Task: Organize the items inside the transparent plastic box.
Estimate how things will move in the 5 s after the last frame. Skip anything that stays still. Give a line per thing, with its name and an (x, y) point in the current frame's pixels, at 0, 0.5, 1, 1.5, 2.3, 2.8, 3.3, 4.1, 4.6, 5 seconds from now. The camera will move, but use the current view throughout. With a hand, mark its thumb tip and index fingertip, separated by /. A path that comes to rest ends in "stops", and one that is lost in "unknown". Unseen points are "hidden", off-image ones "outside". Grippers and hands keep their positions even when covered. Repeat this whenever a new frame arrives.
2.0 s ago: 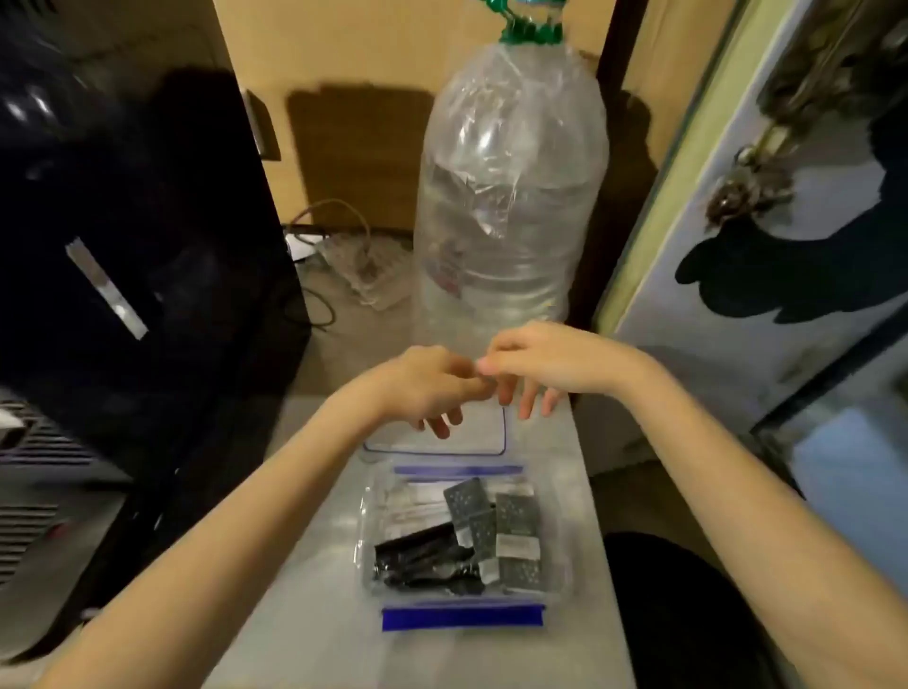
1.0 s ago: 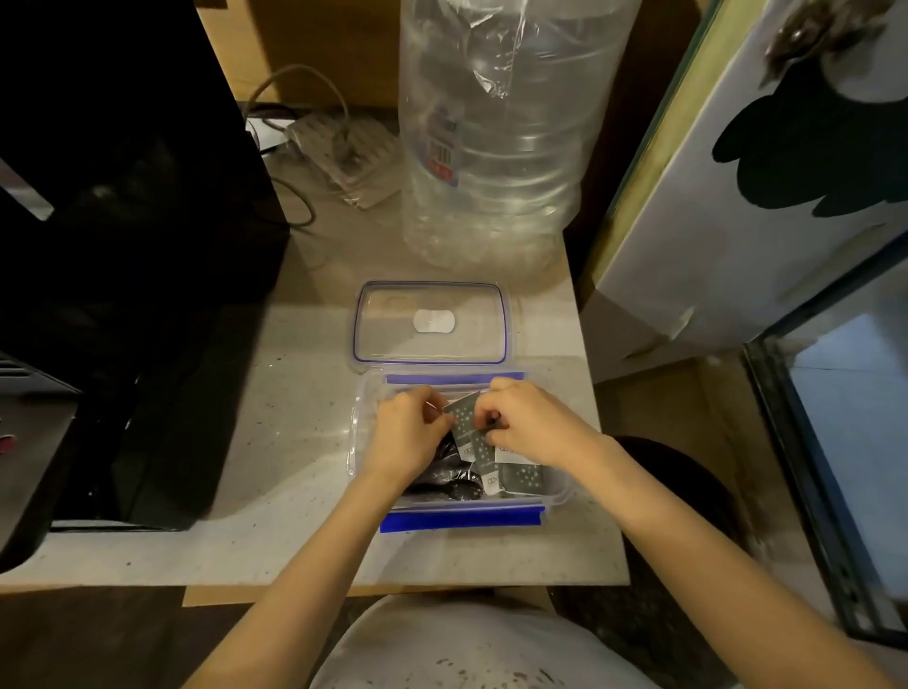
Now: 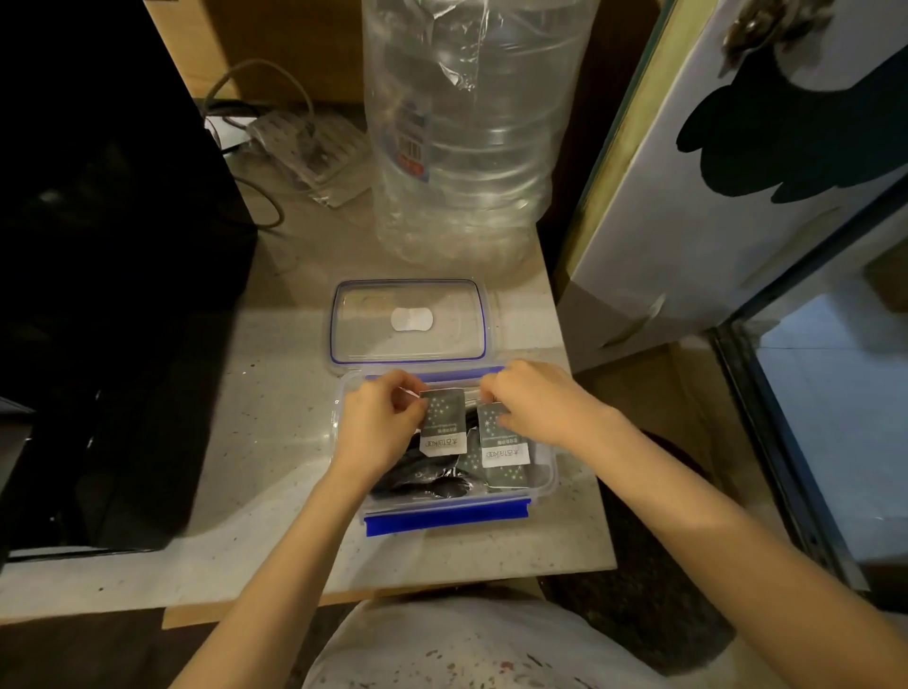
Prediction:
stack of green and white packets: (502, 436) (502, 436) (510, 442) (506, 455) (506, 458) (504, 451) (489, 421) (462, 415) (414, 408) (410, 406)
green and white packet: hidden hidden hidden hidden hidden hidden (493, 471) (493, 471) (471, 450) (485, 424)
left hand: (420, 397)/(424, 388) (479, 414)/(477, 406) (501, 420)/(495, 386) (484, 439)/(487, 398) (481, 429)/(470, 442) (479, 432)/(484, 433) (470, 412)/(469, 410) (465, 408)/(475, 389) (422, 401)/(428, 383) (422, 400)/(429, 383)
right hand: (502, 404)/(486, 397) (527, 376)/(513, 366) (519, 409)/(508, 377) (489, 427)/(472, 385) (507, 437)/(497, 432) (508, 432)/(497, 427) (503, 391)/(496, 386) (481, 390)/(476, 365) (475, 463)/(482, 446) (491, 412)/(493, 407)

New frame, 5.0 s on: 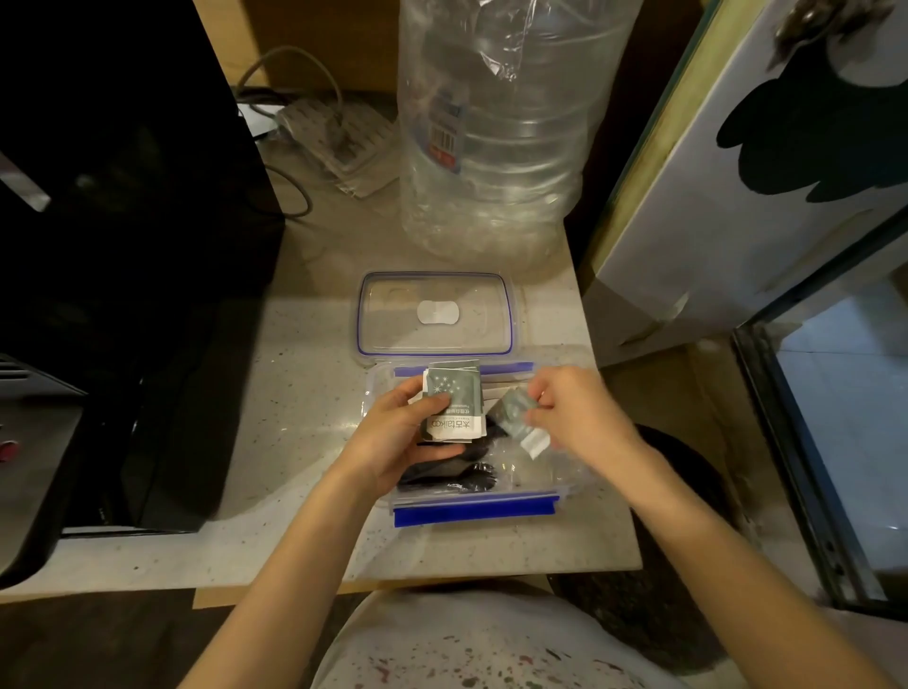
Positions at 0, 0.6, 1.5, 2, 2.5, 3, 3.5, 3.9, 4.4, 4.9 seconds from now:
stack of green and white packets: (454, 401) (485, 415) (489, 401) (497, 411) (508, 411) (510, 402) (517, 427) (534, 448) stops
green and white packet: (519, 420) (501, 405) hidden hidden hidden hidden hidden hidden hidden hidden
left hand: (453, 394)/(460, 377) (482, 388)/(497, 386) (490, 389)/(505, 378) (502, 401)/(511, 387) (515, 405)/(527, 395) (508, 397)/(519, 387) (500, 411)/(502, 425) (520, 435)/(504, 459) (496, 440)/(495, 458) (509, 440)/(502, 453)
right hand: (521, 409)/(522, 403) (496, 407)/(511, 392) (484, 392)/(480, 371) (480, 454)/(476, 363) (484, 452)/(480, 370) (520, 393)/(504, 389) (518, 423)/(520, 415) (544, 430)/(537, 425) (525, 430)/(518, 431) (562, 385)/(552, 376)

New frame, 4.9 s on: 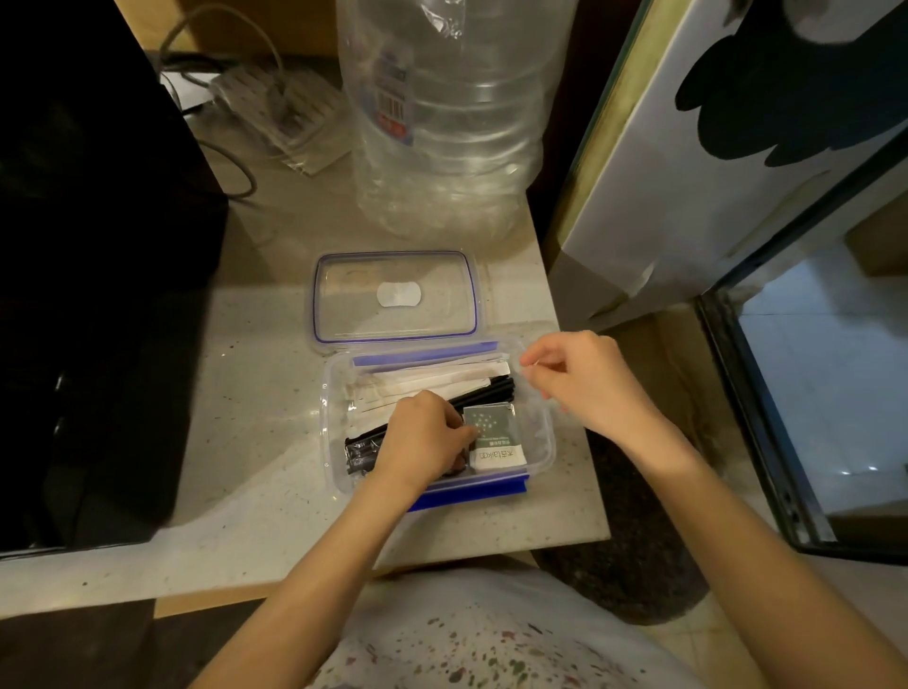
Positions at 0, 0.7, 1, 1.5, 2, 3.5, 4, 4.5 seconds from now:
bundle of black straws: (461, 399) (461, 399) (461, 399) (426, 422) stops
left hand: (476, 422)/(469, 435) (484, 431)/(482, 443) (478, 428)/(477, 430) (408, 437)/(417, 421) (394, 434)/(405, 424) (405, 447)/(408, 448) (392, 396)/(397, 401) (392, 386)/(403, 383)
right hand: (525, 364)/(515, 354) (534, 380)/(534, 371) (533, 378)/(538, 377) (440, 436)/(432, 411) (443, 420)/(434, 402) (452, 421)/(444, 413) (453, 386)/(447, 379) (472, 384)/(461, 373)

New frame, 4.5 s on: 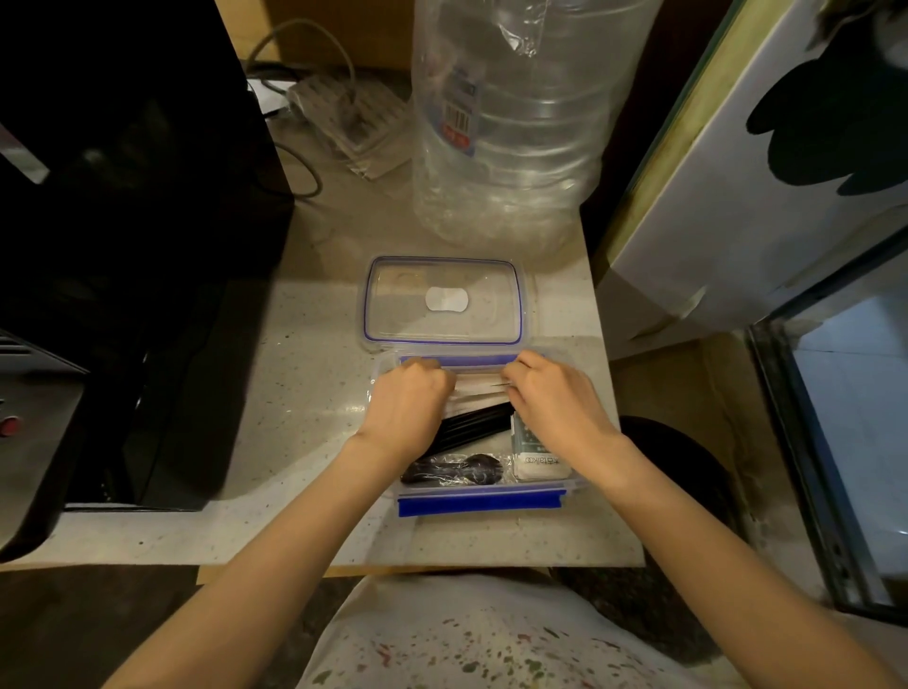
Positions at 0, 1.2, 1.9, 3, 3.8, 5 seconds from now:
left hand: (434, 388)/(445, 386) (419, 434)/(432, 408) (421, 424)/(425, 413) (422, 388)/(436, 375) (399, 452)/(417, 424) (420, 391)/(430, 373)
right hand: (514, 394)/(503, 382) (522, 398)/(515, 357) (529, 381)/(519, 368) (498, 402)/(490, 395) (486, 395)/(479, 387) (500, 393)/(487, 386)

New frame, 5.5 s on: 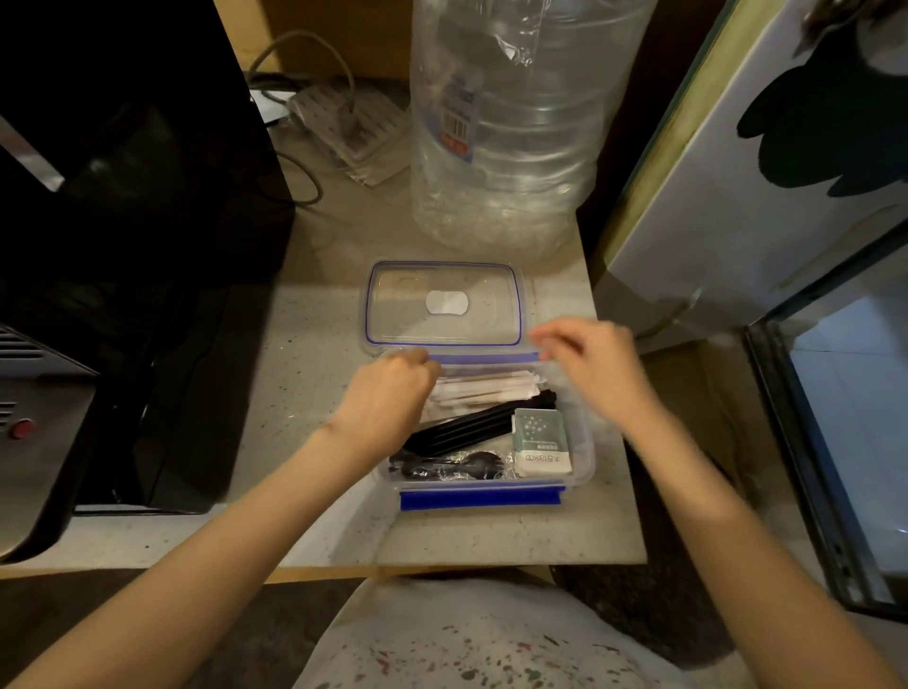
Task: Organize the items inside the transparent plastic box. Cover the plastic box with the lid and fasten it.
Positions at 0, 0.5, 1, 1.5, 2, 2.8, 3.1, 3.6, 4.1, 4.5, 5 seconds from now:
clear lid with blue seal: (445, 303) (445, 303) (445, 303) (445, 303) (445, 303) (446, 302) (454, 276) (498, 320) (488, 404) (481, 410) (480, 409)
bundle of white paper-wrapped sticks: (477, 389) (475, 390) (476, 390) (484, 388) (482, 388) (449, 394) stops
left hand: (408, 383)/(428, 372) (421, 392)/(428, 382) (413, 402)/(423, 394) (430, 399)/(445, 385) (443, 375)/(448, 363) (358, 305)/(358, 312) (355, 285)/(351, 276) (344, 304)/(381, 330) (394, 399)/(383, 371) (395, 414)/(366, 378) (395, 408)/(375, 375)
right hand: (542, 344)/(524, 328) (529, 390)/(513, 376) (527, 394)/(513, 380) (539, 388)/(525, 368) (541, 383)/(524, 375) (525, 316)/(526, 320) (546, 295)/(547, 288) (650, 305)/(606, 318) (578, 392)/(591, 371) (568, 385)/(577, 356) (570, 386)/(576, 355)

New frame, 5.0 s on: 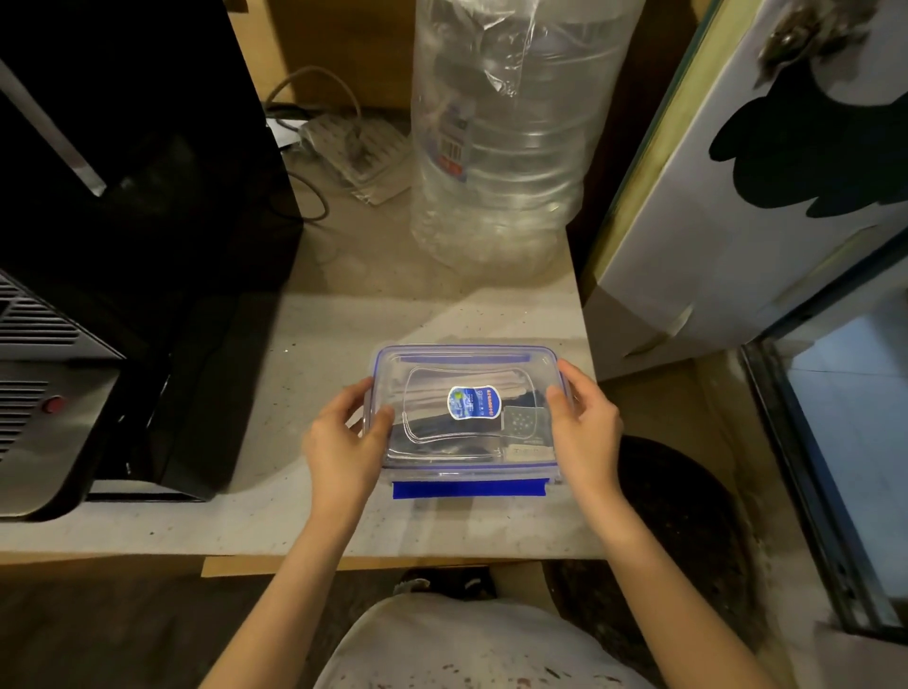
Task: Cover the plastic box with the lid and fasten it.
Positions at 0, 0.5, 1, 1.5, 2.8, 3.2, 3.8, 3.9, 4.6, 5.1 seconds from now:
clear plastic box with blue clips: (468, 423) (468, 423) (468, 423) (468, 423) (468, 423) (471, 418) (472, 413) (471, 409) (475, 396) (475, 396)
clear lid with blue seal: (470, 405) (471, 407) (472, 407) (471, 408) (472, 407) (472, 405) (472, 402) (471, 396) (477, 386) (473, 381)
left hand: (390, 402)/(373, 372) (461, 520)/(456, 446) (428, 515)/(451, 445) (438, 493)/(456, 446) (458, 367)/(434, 336) (453, 360)/(439, 326) (448, 352)/(442, 328) (449, 348)/(441, 325) (413, 428)/(368, 376) (481, 494)/(427, 376)
right hand: (555, 385)/(561, 357) (481, 515)/(485, 437) (497, 503)/(486, 437) (494, 488)/(487, 438) (491, 359)/(489, 332) (490, 353)/(486, 322) (493, 347)/(482, 330) (492, 343)/(483, 327) (525, 347)/(525, 337) (526, 379)/(537, 359)

